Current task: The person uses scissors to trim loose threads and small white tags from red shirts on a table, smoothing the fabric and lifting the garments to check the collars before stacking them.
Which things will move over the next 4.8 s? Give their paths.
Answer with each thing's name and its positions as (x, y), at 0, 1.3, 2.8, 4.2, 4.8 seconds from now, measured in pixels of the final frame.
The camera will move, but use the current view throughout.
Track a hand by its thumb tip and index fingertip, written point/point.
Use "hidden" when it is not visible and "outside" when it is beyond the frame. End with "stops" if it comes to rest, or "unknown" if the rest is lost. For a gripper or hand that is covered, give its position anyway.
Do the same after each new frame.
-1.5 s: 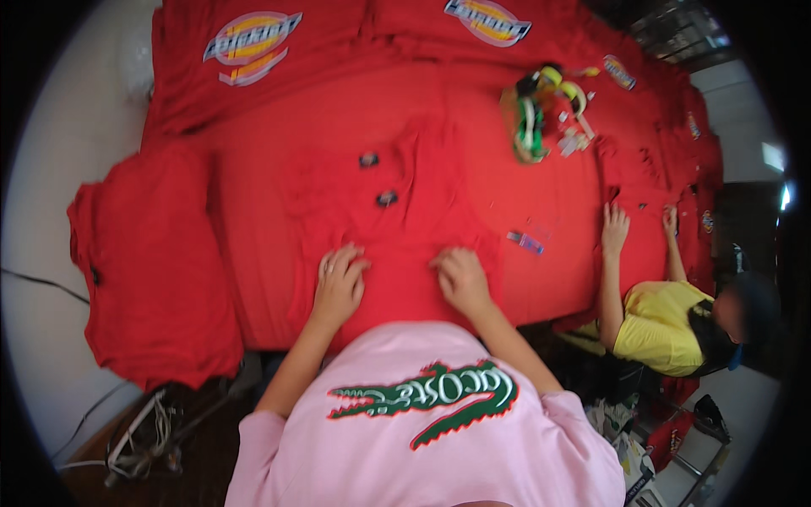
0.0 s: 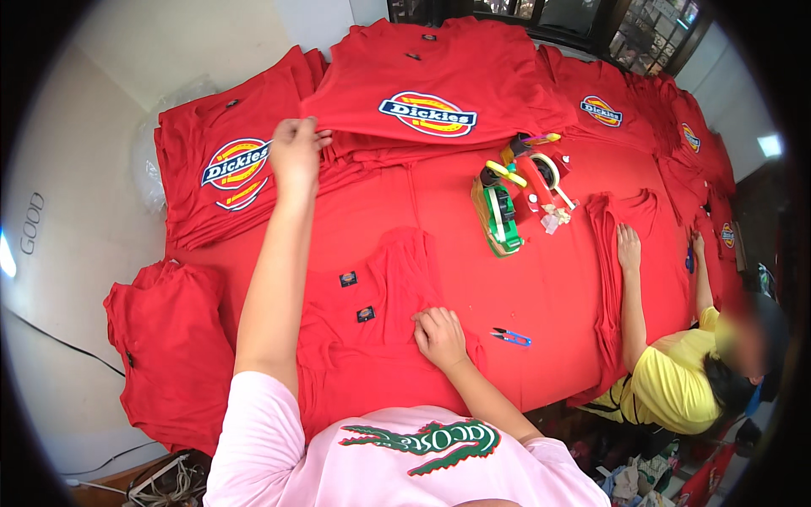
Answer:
red tank top with Dickies logo: (424, 89) (362, 365) (359, 360) (306, 464) outside
left hand: (311, 118)/(312, 125) (280, 432)/(277, 433) (261, 411)/(263, 414) (147, 496)/(164, 465) outside
right hand: (421, 326)/(418, 319) (488, 410)/(495, 399) (487, 368)/(495, 356) (625, 427)/(590, 419) outside

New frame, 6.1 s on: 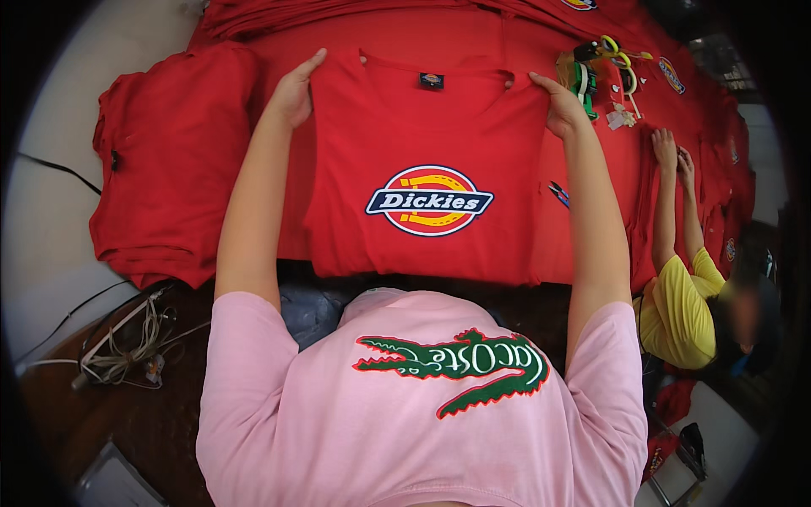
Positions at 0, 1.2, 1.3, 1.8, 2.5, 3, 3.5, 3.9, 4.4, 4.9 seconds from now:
red tank top with Dickies logo: (428, 177) (424, 181) (425, 183) (425, 188) (563, 152) (517, 206) hidden outside outside outside
plain red tank top with white tags: (423, 251) (423, 251) (423, 251) (423, 251) (423, 251) (423, 251) (423, 251) (423, 251) (423, 251) (439, 223)
left hand: (316, 48)/(352, 55) (313, 247)/(313, 231) (304, 245)/(306, 228) (298, 232)/(296, 222) (120, 243)/(99, 224) (77, 237)/(61, 194) unknown
right hand: (537, 74)/(521, 76) (537, 232)/(554, 232) (542, 227)/(557, 231) (532, 242)/(540, 240) (693, 173)/(699, 150) unknown

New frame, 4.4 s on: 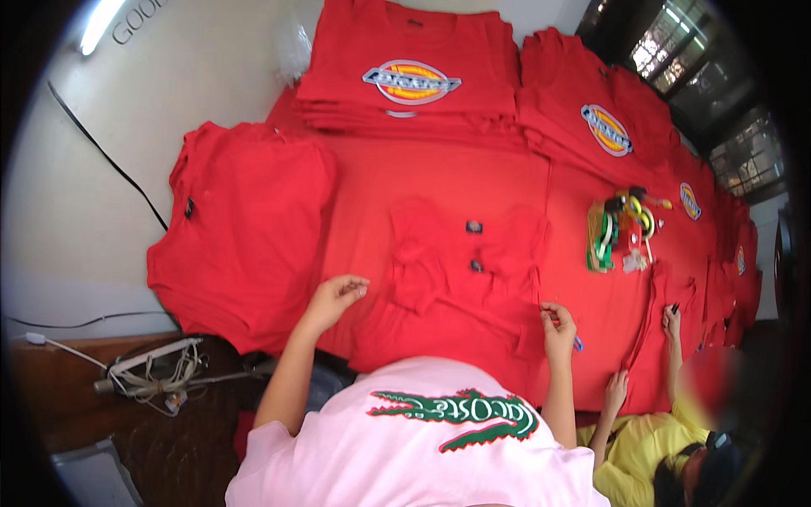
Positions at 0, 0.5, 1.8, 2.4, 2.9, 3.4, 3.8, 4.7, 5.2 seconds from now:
plain red tank top with white tags: (446, 332) (457, 341) (461, 341) (475, 361) (469, 308) (466, 319) (466, 319) (473, 302) (459, 301)
left hand: (362, 289)/(364, 280) (376, 333)/(370, 334) (376, 337)/(372, 323) (348, 311)/(355, 294) (438, 316)/(449, 302) (432, 359)/(427, 328) (469, 385)/(474, 360) (403, 355)/(390, 357) (416, 367)/(408, 357)
right hand: (542, 310)/(543, 302) (545, 341)/(550, 332) (554, 351)/(548, 345) (603, 334)/(605, 324) (527, 334)/(527, 323) (525, 394)/(525, 386) (516, 395)/(519, 387) (599, 319)/(608, 311) (625, 195)/(635, 181)

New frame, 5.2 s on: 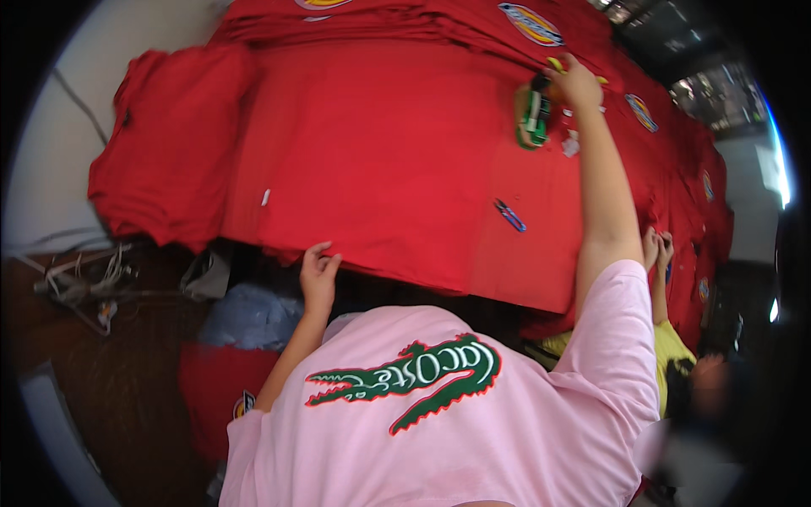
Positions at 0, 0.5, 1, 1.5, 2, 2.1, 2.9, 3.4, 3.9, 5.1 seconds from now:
plain red tank top with white tags: (374, 171) (367, 182) (372, 178) (365, 176) (360, 175) (359, 175) (364, 169) (363, 167) (364, 165) (357, 166)
yellow-handled scissors: (558, 66) (456, 164) (401, 224) (359, 245) (352, 243) (353, 241) (347, 236) (338, 232) (326, 229) (348, 204)
left hand: (338, 255)/(329, 244) (341, 252)/(329, 239) (334, 238)/(314, 220) (333, 243)/(302, 215) (328, 243)/(295, 214) (328, 240)/(295, 213) (317, 232)/(286, 208) (315, 231)/(277, 204) (310, 230)/(273, 203) (302, 229)/(250, 206)
right hand: (553, 72)/(566, 64) (490, 184)/(477, 158) (422, 237)/(428, 227) (385, 262)/(391, 240) (379, 258)/(386, 239) (381, 257)/(388, 239) (373, 250)/(381, 236) (363, 249)/(371, 233) (353, 247)/(363, 227) (371, 222)/(376, 218)

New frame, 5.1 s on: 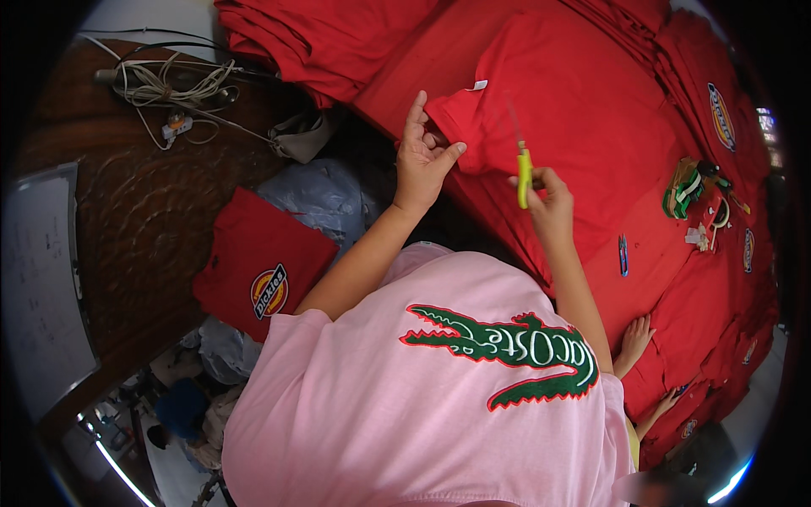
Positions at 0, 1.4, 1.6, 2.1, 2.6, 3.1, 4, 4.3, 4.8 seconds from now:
plain red tank top with white tags: (558, 129) (576, 169) (555, 164) (553, 152) (584, 168) (567, 209) (567, 143) (654, 249) (453, 493)
yellow-handled scissors: (522, 155) (638, 260) stops
left hand: (462, 148)/(419, 93) (493, 152)/(481, 88) (458, 137)/(459, 86) (503, 221)/(515, 204) (468, 110)/(457, 108) (357, 168)/(357, 125) (451, 67)/(448, 63) outside (625, 406)/(639, 423)
right hand: (522, 182)/(529, 181) (630, 267)/(636, 276) (604, 261)/(613, 258) (590, 255)/(588, 249) (670, 270)/(663, 261) (672, 330)/(658, 329) (600, 251)/(605, 258) (650, 403)/(660, 406) outside

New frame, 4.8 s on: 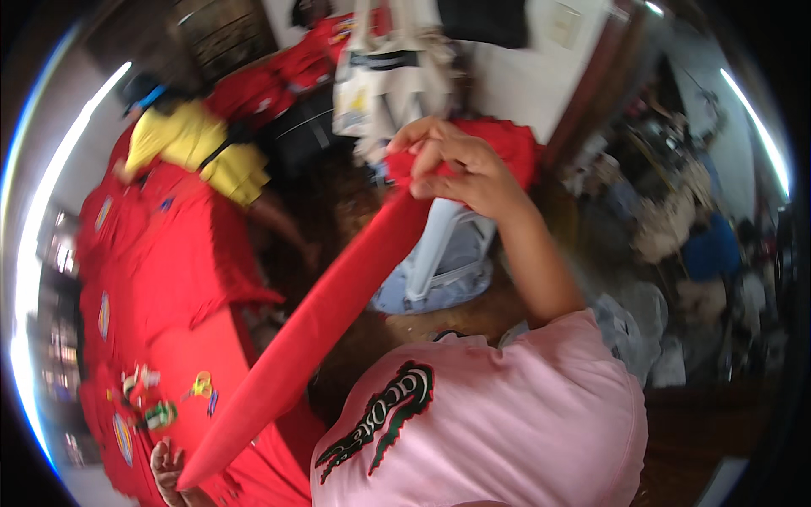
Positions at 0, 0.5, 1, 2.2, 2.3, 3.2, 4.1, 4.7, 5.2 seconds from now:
plain red tank top with white tags: (317, 323) (454, 201) (509, 149) (468, 169) (466, 170) (450, 160) hidden hidden hidden
plain red tank top: hidden hidden hidden hidden hidden (272, 470) (277, 472) (259, 491) (281, 464)
left hand: (178, 458)/(164, 449) (465, 178)/(459, 157) (510, 65)/(513, 64) (426, 181)/(424, 181) (422, 185)/(420, 184) (408, 433)/(407, 436) outside outside outside
right hand: (403, 189)/(405, 179) (479, 163)/(474, 158) (564, 160)/(562, 139) (461, 139)/(468, 121) (453, 155)/(463, 140) (392, 173)/(401, 155) (227, 436)/(211, 430) (198, 417)/(191, 416) (244, 384)/(243, 384)

